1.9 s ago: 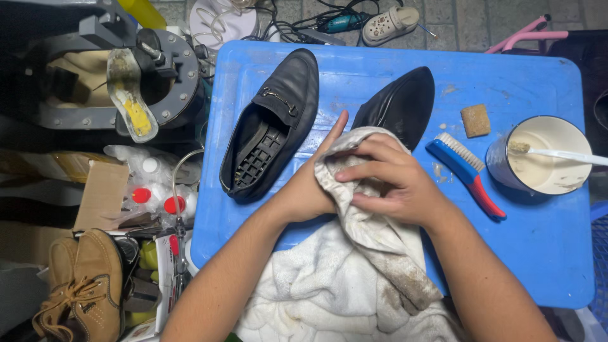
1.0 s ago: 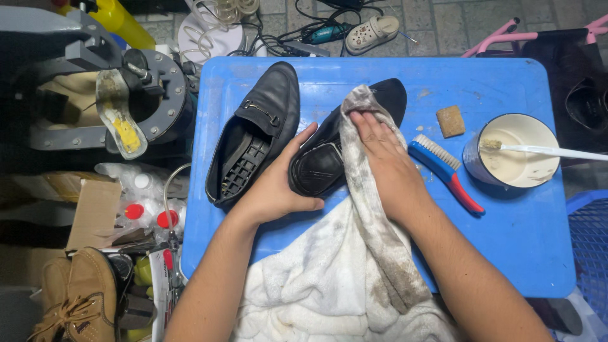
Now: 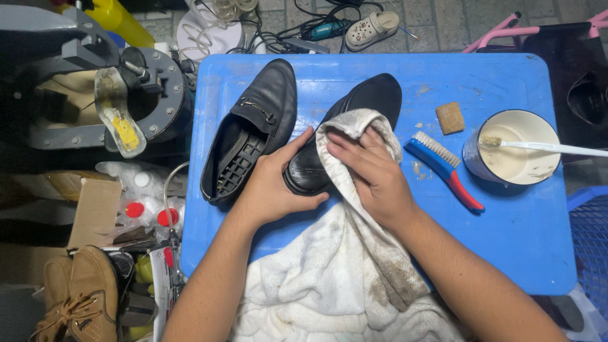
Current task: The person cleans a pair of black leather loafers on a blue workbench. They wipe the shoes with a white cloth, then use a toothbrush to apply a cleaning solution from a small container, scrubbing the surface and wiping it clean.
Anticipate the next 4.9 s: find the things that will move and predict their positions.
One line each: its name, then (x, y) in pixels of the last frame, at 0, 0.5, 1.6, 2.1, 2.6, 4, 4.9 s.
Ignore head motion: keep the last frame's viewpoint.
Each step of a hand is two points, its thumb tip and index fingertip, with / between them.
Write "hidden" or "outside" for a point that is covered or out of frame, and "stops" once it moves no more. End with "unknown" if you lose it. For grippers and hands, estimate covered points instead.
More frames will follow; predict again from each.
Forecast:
black leather loafer: (344, 131) (357, 133) (362, 135) (352, 139) (358, 135) (365, 140) (361, 142)
stained white towel: (347, 256) (348, 258) (344, 258) (342, 260) (343, 263) (351, 267) (347, 269)
left hand: (325, 199)/(313, 125) (321, 197)/(290, 102) (329, 200)/(285, 106) (310, 203)/(301, 113) (331, 197)/(321, 124) (345, 203)/(336, 140) (338, 208)/(331, 150)
right hand: (343, 167)/(328, 145) (341, 192)/(344, 136) (325, 210)/(315, 164) (373, 156)/(377, 145) (376, 159)/(387, 142) (369, 186)/(365, 158) (379, 153)/(383, 146)

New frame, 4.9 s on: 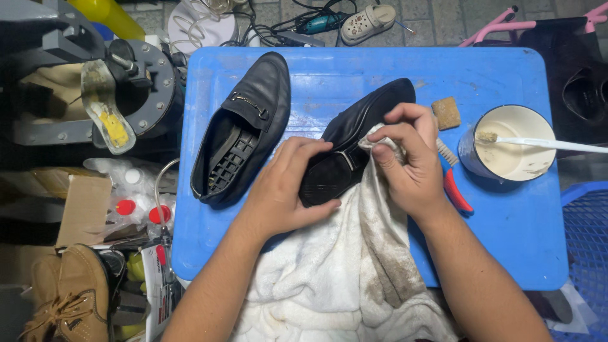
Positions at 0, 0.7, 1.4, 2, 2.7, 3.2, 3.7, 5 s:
left hand: (333, 204)/(326, 146) (363, 117)/(360, 106) (348, 147)/(356, 132) (341, 148)/(348, 138) (337, 150)/(344, 139) (334, 151)/(339, 142) (333, 148)/(330, 141) (339, 154)/(337, 135)
right hand: (375, 149)/(379, 142) (367, 164)/(388, 130) (378, 168)/(373, 153) (369, 178)/(367, 168) (359, 182)/(368, 169) (359, 186)/(364, 174) (362, 183)/(371, 174) (385, 177)/(377, 162)

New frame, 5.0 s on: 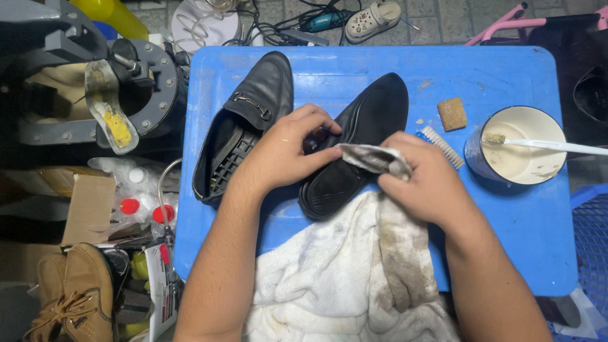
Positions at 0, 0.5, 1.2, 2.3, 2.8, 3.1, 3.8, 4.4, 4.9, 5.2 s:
black leather loafer: (356, 143) (355, 145) (363, 146) (355, 136) (338, 112) (351, 85) (388, 123) (372, 143) (348, 144) (318, 122)
stained white towel: (350, 266) (344, 266) (346, 267) (342, 266) (340, 273) (350, 265) (350, 265) (350, 265) (350, 265) (338, 271)
left hand: (337, 155)/(335, 135) (331, 142)/(337, 130) (340, 137)/(345, 123) (335, 190)/(335, 116) (319, 145)/(309, 85) (291, 129)/(336, 113) (328, 157)/(324, 143) (343, 167)/(348, 99) (319, 125)/(325, 97) (280, 117)/(278, 87)
right hand: (385, 178)/(376, 163) (373, 171)/(361, 141) (354, 170)/(347, 156) (366, 176)/(365, 160) (354, 203)/(346, 191) (396, 142)/(387, 107) (428, 128)/(419, 94) (399, 149)/(404, 116) (400, 141)/(383, 117) (340, 193)/(348, 179)

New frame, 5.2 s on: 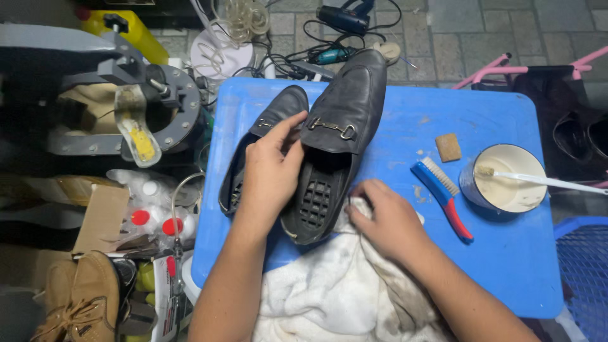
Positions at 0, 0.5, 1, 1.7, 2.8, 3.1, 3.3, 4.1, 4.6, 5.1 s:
black leather loafer: (334, 143) (195, 135) (265, 134) (287, 138) stops
black leather loafer: (263, 144) (270, 143) (336, 187) (341, 184) (373, 146) (373, 146) (372, 146) (402, 131) (430, 126) (414, 127)
stained white towel: (347, 283) (359, 284) stops
left hand: (302, 137)/(302, 110) (168, 135)/(156, 112) (245, 127)/(242, 106) (320, 210)/(315, 183) (345, 169)/(344, 149) (343, 168)/(343, 151) (344, 174)/(345, 155) (340, 166)/(343, 141) (346, 172)/(359, 157) (340, 176)/(344, 171)
right hand: (351, 209)/(358, 196) (280, 203)/(275, 165) (342, 237)/(351, 217) (347, 211)/(363, 138) (393, 174)/(375, 150) (391, 175)/(376, 152) (390, 175)/(375, 153) (407, 168)/(409, 135) (381, 192)/(382, 162) (368, 193)/(369, 169)

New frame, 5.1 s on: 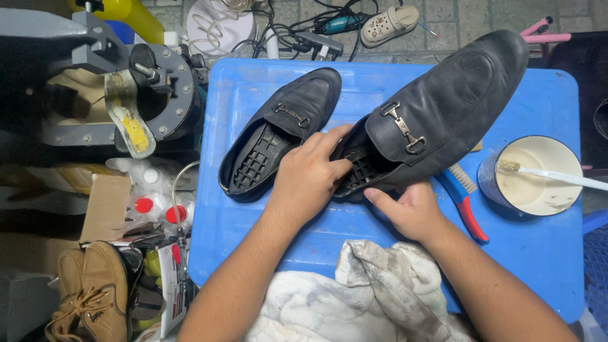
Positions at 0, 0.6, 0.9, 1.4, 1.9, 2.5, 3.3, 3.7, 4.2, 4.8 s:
black leather loafer: (423, 122) (417, 124) (412, 124) (418, 121) (427, 117) (408, 132) (379, 155) (379, 168) (363, 157) (348, 177)
left hand: (338, 176)/(343, 171) (343, 181)/(337, 168) (340, 178)/(336, 165) (345, 180)/(340, 169) (341, 163)/(335, 134) (350, 167)/(349, 153) (360, 185)/(359, 126) (350, 166)/(360, 131) (330, 180)/(346, 131) (320, 229)/(313, 236)
right hand: (370, 193)/(371, 167) (371, 195)/(369, 171) (372, 194)/(369, 163) (378, 193)/(378, 159) (380, 190)/(387, 153) (435, 150)/(410, 127) (391, 181)/(404, 119) (415, 147)/(403, 126) (395, 171)/(415, 118) (480, 237)/(486, 230)

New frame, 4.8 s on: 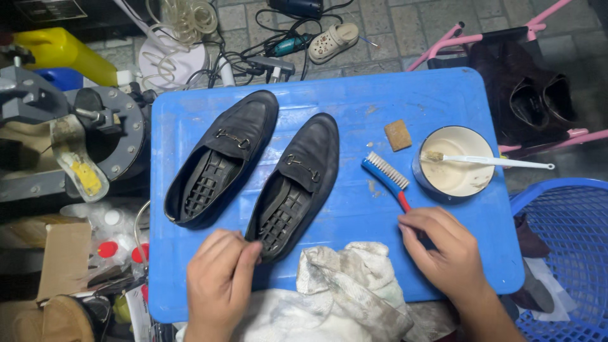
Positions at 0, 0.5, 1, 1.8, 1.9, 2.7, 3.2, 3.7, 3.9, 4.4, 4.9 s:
stained white towel: (328, 299) (355, 306) (360, 294) (362, 271) (365, 270) (361, 299) (360, 315) (351, 305) stops
blue and red scrub brush: (393, 185) (393, 185) (406, 188) (477, 104) (473, 105) (456, 101) stops
white toothbrush: (489, 161) (489, 161) (489, 161) (489, 161) (489, 161) (483, 159) (482, 163) (501, 156) (502, 158) (498, 165) (466, 171)
left hand: (259, 242)/(254, 249) (394, 281)/(384, 248) (381, 236)/(378, 215) (392, 157)/(394, 151) (398, 161)/(401, 153) (422, 246)/(426, 230) (425, 297)/(421, 283) (308, 207)/(307, 194) (315, 190)/(305, 187) (324, 204)/(304, 199) (301, 185)/(313, 181)
right hand: (405, 225)/(408, 217) (477, 222)/(490, 216) (443, 225)/(445, 213) (511, 119)/(514, 106) (504, 121)/(509, 107) (525, 172)/(535, 148) (513, 169)/(512, 158) (537, 176)/(533, 161) (540, 175)/(531, 162) (524, 176)/(528, 169) (477, 191)/(476, 171)

